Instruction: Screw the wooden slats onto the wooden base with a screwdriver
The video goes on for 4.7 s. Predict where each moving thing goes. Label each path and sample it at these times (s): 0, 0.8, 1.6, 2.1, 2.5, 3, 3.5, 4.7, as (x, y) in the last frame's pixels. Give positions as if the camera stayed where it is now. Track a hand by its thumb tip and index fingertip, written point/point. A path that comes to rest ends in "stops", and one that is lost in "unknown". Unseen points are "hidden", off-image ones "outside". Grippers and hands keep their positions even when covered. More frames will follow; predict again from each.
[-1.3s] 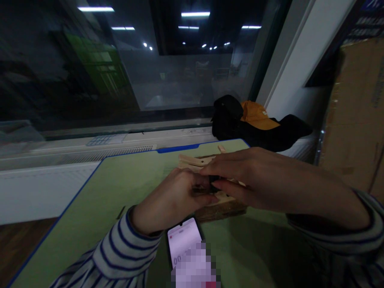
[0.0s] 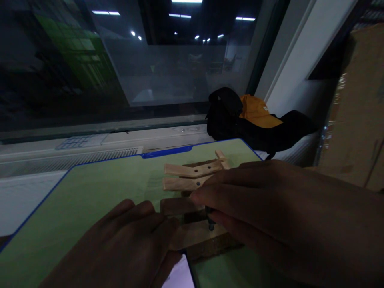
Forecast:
small dark metal screw: (211, 226) (211, 226) (211, 226) (210, 239) (214, 245) (214, 246) (212, 244) hidden
left hand: (162, 240)/(175, 244) (164, 242)/(174, 246) (167, 241)/(180, 235) (203, 216)/(201, 209) (211, 220)/(212, 210) (217, 216)/(219, 208) (217, 215)/(219, 214) (216, 219)/(217, 223)
right hand: (221, 216)/(199, 215) (225, 216)/(196, 208) (221, 214)/(193, 207) (220, 217)/(217, 226) (216, 216)/(201, 210) (215, 217)/(188, 199) (218, 215)/(201, 207) (219, 214)/(215, 220)

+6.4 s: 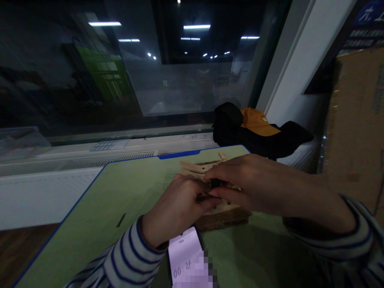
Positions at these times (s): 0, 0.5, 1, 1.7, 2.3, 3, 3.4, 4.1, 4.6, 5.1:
left hand: (218, 201)/(219, 206) (217, 200)/(222, 204) (217, 200)/(221, 205) (216, 201)/(222, 206) (217, 202)/(222, 207) (220, 202)/(221, 203) (216, 201)/(221, 203) (217, 201)/(224, 200) (216, 203)/(222, 207) (221, 200)/(221, 203)
right hand: (216, 193)/(210, 190) (217, 190)/(214, 189) (214, 192)/(210, 194) (215, 189)/(209, 191) (215, 189)/(213, 194) (218, 192)/(213, 197) (215, 192)/(210, 189) (216, 186)/(212, 190) (216, 193)/(212, 199) (217, 194)/(202, 189)

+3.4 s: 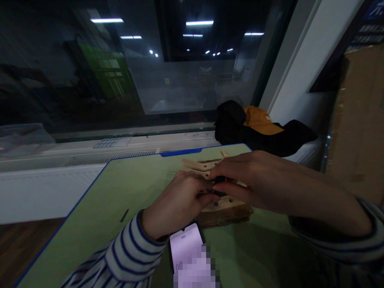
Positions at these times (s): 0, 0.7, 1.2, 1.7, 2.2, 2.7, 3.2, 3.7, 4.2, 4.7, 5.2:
small black screwdriver: (218, 182) (218, 189) (216, 187) (218, 185) (218, 185) (219, 184) (219, 188) (217, 191) (219, 188) (219, 186) (217, 188)
left hand: (218, 198)/(223, 200) (219, 198)/(227, 197) (218, 200)/(224, 205) (223, 197)/(223, 201) (222, 200)/(221, 199) (223, 200)/(223, 200) (219, 200)/(224, 204) (222, 201)/(225, 203) (227, 200)/(225, 203) (219, 201)/(221, 202) (218, 198)/(220, 199)
right hand: (218, 189)/(212, 186) (219, 184)/(215, 188) (219, 190)/(215, 195) (221, 191)/(205, 186) unknown

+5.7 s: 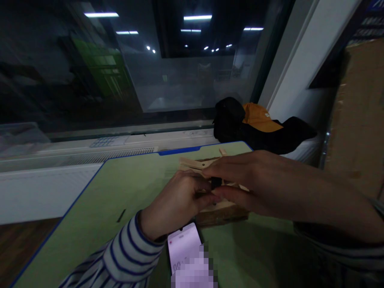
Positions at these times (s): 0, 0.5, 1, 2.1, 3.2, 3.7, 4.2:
left hand: (222, 198)/(222, 201) (220, 198)/(223, 198) (219, 199)/(224, 203) (220, 199)/(217, 202) (197, 213)/(211, 207) (194, 207)/(208, 206) (215, 195)/(221, 193)
right hand: (218, 190)/(211, 190) (216, 184)/(214, 185) (219, 186)/(215, 193) (217, 190)/(214, 189) (218, 187)/(213, 199) (217, 183)/(211, 195) (220, 182)/(207, 187)

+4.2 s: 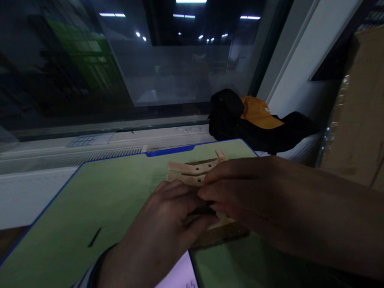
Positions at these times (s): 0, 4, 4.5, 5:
small black screwdriver: (210, 206) hidden (211, 202) (220, 205)

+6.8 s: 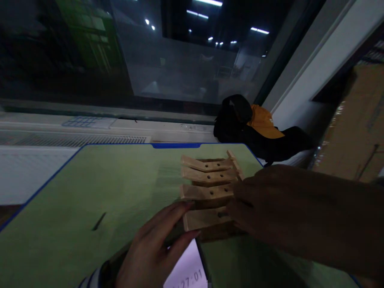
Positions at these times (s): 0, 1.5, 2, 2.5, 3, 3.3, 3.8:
small black screwdriver: hidden hidden (243, 205) (239, 216) (242, 206) (237, 206) hidden
right hand: (237, 216)/(233, 217) (220, 219)/(221, 215) (233, 216)/(227, 214) (233, 225)/(220, 207) (236, 216)/(230, 195) (247, 215)/(228, 193) (235, 214)/(225, 193)

